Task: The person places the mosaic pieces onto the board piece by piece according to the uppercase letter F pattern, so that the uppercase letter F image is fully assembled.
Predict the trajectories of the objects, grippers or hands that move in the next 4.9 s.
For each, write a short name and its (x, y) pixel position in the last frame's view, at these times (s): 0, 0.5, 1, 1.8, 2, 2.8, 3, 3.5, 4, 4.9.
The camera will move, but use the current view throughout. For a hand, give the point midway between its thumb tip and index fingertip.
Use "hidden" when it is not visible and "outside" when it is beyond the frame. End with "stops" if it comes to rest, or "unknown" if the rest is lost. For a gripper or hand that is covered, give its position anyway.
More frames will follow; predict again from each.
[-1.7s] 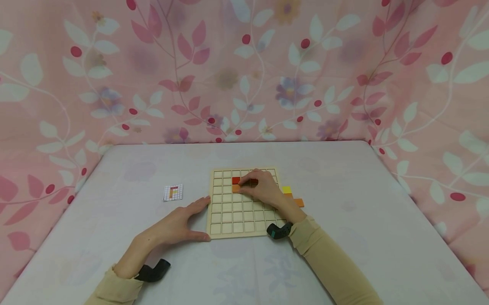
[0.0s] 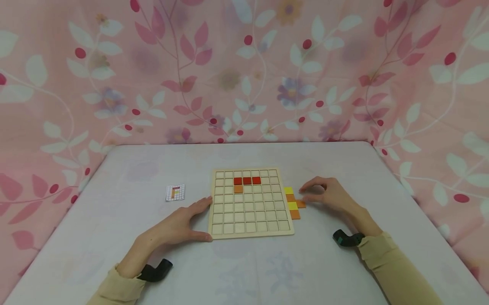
orange square tile: (301, 204) (300, 203) (300, 200) (299, 197) (299, 197) (297, 188) (289, 187) (264, 184) (249, 181) (243, 186)
right hand: (300, 195) (299, 201) (300, 199) (301, 196) (301, 196) (299, 187) (291, 186) (265, 183) (250, 181) (244, 186)

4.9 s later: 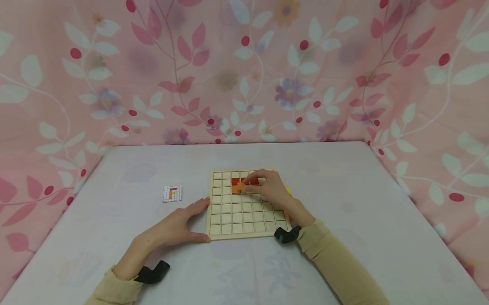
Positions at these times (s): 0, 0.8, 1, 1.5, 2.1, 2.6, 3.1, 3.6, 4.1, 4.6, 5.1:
orange square tile: (241, 186) (237, 195) stops
right hand: (242, 186) (236, 195) (236, 197) (236, 198) (236, 198) (237, 195) (268, 185) (292, 188) (293, 197) stops

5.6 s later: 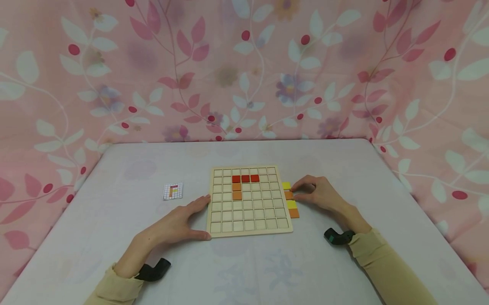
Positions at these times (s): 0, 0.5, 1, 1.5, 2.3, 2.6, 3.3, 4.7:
orange square tile: (289, 194) (290, 195) (290, 193) (282, 186) (258, 189) (250, 189) (245, 194) (238, 204)
right hand: (292, 195) (292, 194) (293, 192) (284, 186) (260, 188) (253, 189) (246, 194) (239, 206)

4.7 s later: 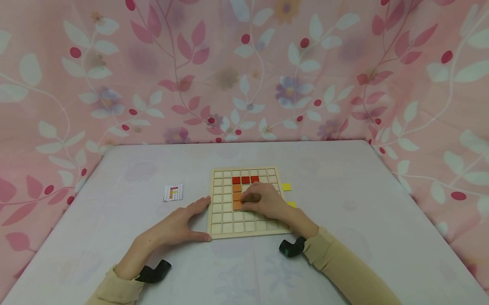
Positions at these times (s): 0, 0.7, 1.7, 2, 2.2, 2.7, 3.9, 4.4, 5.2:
orange square tile: (294, 215) (294, 215) (294, 215) (294, 215) (293, 214) (291, 202) (292, 191) (291, 191) (277, 186)
yellow square tile: (292, 204) (292, 204) (291, 205) (291, 205) (291, 206) (289, 194) (290, 184) stops
right hand: (239, 207) (239, 207) (264, 197) (284, 202) (289, 208) (289, 200) (294, 191) (294, 192) (279, 186)

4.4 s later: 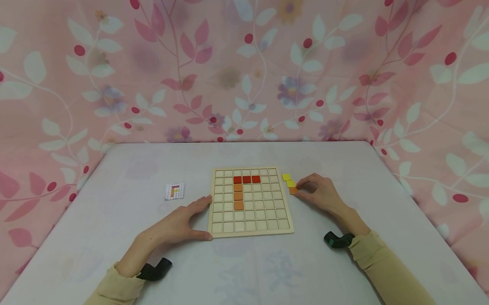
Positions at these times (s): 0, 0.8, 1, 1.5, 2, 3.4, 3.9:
orange square tile: (293, 191) (278, 186) (267, 185) (248, 192) (240, 205) (239, 215) (239, 215)
right hand: (295, 192) (280, 186) (270, 185) (250, 193) (241, 206) (239, 217) (254, 196)

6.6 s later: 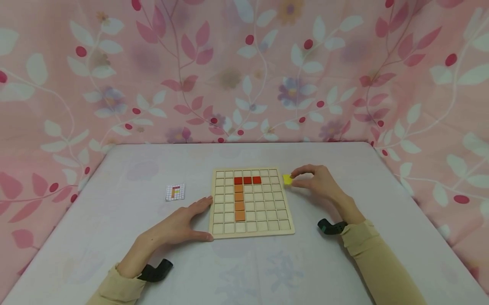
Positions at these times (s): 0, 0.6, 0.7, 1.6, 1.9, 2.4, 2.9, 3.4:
yellow square tile: (288, 181) (264, 186) (260, 187) (248, 196) stops
right hand: (290, 181) (266, 186) (262, 187) (249, 195) (250, 196) (250, 196) (249, 197) (264, 183)

